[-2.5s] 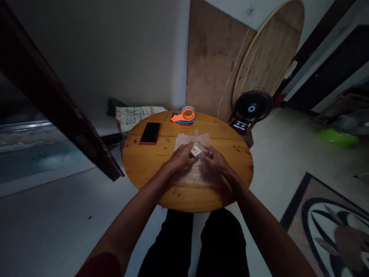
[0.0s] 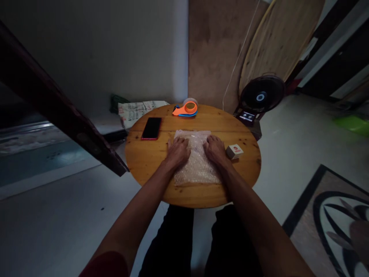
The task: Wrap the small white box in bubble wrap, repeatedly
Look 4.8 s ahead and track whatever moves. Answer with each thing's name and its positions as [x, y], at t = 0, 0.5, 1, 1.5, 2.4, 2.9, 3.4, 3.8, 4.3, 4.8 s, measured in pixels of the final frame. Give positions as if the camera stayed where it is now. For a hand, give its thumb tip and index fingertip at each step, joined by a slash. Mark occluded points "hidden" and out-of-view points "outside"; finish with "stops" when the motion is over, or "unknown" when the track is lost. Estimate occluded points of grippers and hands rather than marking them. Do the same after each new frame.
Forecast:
left hand: [189, 148]/[189, 144] [194, 156]/[194, 144] [194, 156]/[193, 144] [190, 148]/[188, 142] [191, 148]/[186, 138] [184, 147]/[183, 139] [195, 160]/[196, 150] [201, 172]/[199, 153] [201, 172]/[200, 154] [201, 171]/[198, 162]
right hand: [205, 142]/[206, 141] [209, 144]/[206, 142] [210, 144]/[207, 141] [209, 143]/[206, 140] [208, 143]/[207, 140] [210, 144]/[207, 140] [210, 144]/[207, 140] [211, 142]/[208, 142] [222, 142]/[223, 135] [237, 157]/[232, 149]

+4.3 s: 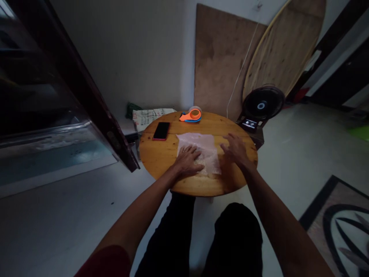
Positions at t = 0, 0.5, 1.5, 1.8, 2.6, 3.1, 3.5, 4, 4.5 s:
small white box: [233, 153] [233, 154] [206, 146] [203, 148] [198, 153] stops
left hand: [202, 168]/[202, 153] [203, 167]/[200, 159] [200, 164]/[198, 144] [194, 163]/[193, 144] stops
right hand: [222, 143]/[223, 137] [232, 155]/[230, 149] [207, 148]/[208, 140] [202, 152]/[203, 144] [200, 158]/[199, 146] stops

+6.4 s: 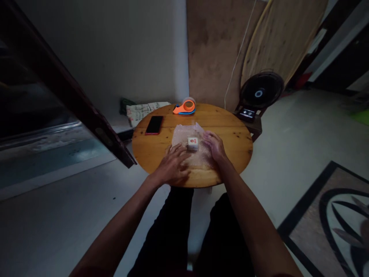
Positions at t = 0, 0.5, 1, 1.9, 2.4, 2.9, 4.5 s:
left hand: [188, 171]/[191, 156] [187, 157]/[187, 158] [190, 139]/[187, 140] [193, 141]/[189, 141] [193, 141]/[191, 139] [183, 143]/[184, 140] [192, 140]/[188, 143]
right hand: [207, 136]/[205, 134] [212, 134]/[206, 133] [203, 141]/[203, 140] [205, 143]/[206, 144] [194, 147]/[193, 144] stops

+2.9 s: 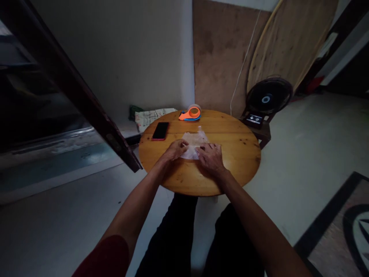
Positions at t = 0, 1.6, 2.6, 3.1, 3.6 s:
bubble wrap sheet: [194, 145] [196, 146] [202, 142] [203, 146] [205, 146]
left hand: [188, 149]/[189, 146] [196, 146]/[193, 149] [199, 155]/[203, 153] [201, 157]/[205, 155] [202, 156]/[205, 155]
right hand: [199, 153]/[196, 149] [199, 153]/[196, 151] [207, 149]/[202, 144] [214, 147]/[216, 139] unknown

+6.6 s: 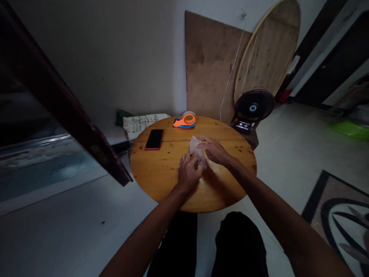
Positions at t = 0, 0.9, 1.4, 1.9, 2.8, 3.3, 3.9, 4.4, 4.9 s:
bubble wrap sheet: [198, 152] [197, 153] [197, 152] [198, 152] [198, 150] [198, 158] [199, 163] stops
right hand: [204, 151]/[197, 148] [198, 149]/[197, 153] [200, 145]/[203, 147] [197, 146]/[203, 149] [198, 146]/[202, 145] [203, 159]/[200, 158] [203, 167]/[200, 164] [203, 167]/[198, 164] [205, 164]/[202, 162]

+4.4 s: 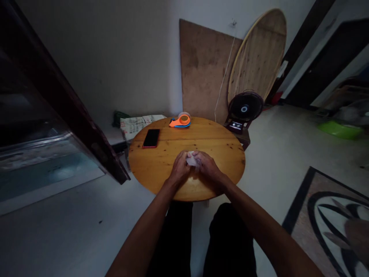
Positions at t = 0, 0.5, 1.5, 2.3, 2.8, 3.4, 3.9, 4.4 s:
left hand: [190, 164]/[191, 158] [192, 159]/[191, 158] [193, 160]/[192, 156] [193, 159]/[193, 155] [192, 158]/[193, 156] [188, 156]/[189, 152] [189, 155]/[188, 148] [193, 160]/[194, 152]
right hand: [197, 162]/[192, 160] [197, 159]/[195, 157] [193, 166]/[192, 157] [195, 161]/[192, 156] [194, 163]/[191, 153] [195, 162]/[193, 156] [201, 159]/[197, 152] [200, 160]/[199, 152]

